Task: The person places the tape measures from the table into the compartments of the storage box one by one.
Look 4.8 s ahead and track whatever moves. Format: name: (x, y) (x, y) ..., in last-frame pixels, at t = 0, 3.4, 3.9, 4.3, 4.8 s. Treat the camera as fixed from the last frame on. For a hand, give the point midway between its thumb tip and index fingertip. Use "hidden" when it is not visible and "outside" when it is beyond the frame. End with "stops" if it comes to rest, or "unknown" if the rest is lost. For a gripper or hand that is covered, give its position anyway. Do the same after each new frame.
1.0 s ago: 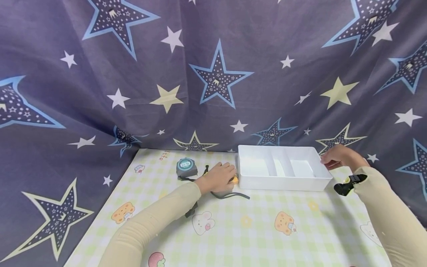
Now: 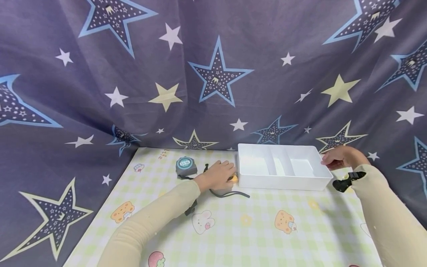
orange tape measure: (234, 179) (234, 159) (235, 159) (238, 159) (242, 159)
left hand: (228, 177) (230, 158) (231, 158) (235, 157) (239, 157)

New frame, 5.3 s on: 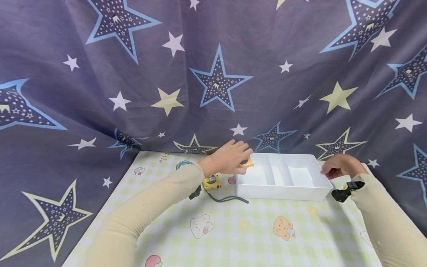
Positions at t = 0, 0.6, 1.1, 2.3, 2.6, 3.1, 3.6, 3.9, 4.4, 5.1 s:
orange tape measure: (246, 162) (258, 157) (260, 158) (264, 162) (265, 163) (265, 163) (265, 163) (264, 163) (268, 158) (266, 163)
left hand: (242, 161) (254, 155) (257, 156) (260, 160) (261, 160) (260, 160) (260, 160) (259, 159) (263, 154) (261, 160)

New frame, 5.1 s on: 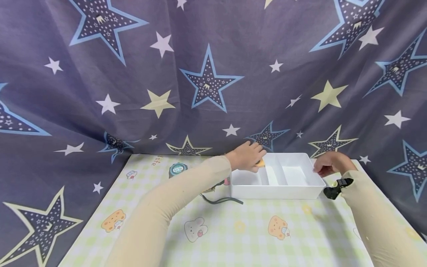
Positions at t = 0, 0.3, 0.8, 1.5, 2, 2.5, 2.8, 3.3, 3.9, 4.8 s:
orange tape measure: (259, 163) (259, 165) (256, 169) (255, 169) (254, 169) (255, 171) (255, 171) (254, 173) (254, 174) (250, 177)
left hand: (254, 160) (254, 162) (251, 166) (251, 166) (251, 166) (251, 167) (252, 169) stops

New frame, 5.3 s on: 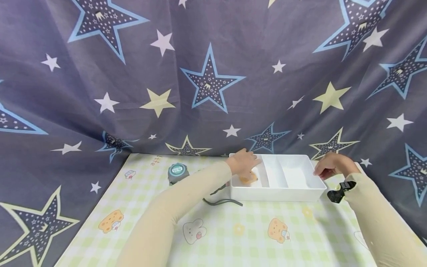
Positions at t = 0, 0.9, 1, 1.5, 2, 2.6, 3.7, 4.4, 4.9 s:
left hand: (251, 169) (243, 158) (239, 158) (219, 156) (211, 171) (202, 182) stops

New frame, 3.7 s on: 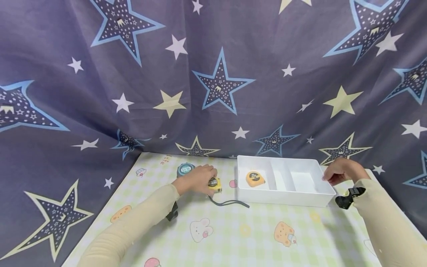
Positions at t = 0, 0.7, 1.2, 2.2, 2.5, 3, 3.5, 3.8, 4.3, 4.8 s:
yellow tape measure with black strap: (214, 184) (215, 183) (215, 183) (216, 183) (215, 184) (216, 182) (215, 179) (216, 174) (222, 165) (228, 157)
left hand: (209, 185) (210, 185) (210, 184) (211, 184) (211, 183) (212, 182) (212, 179) (213, 174) (219, 165) (223, 156)

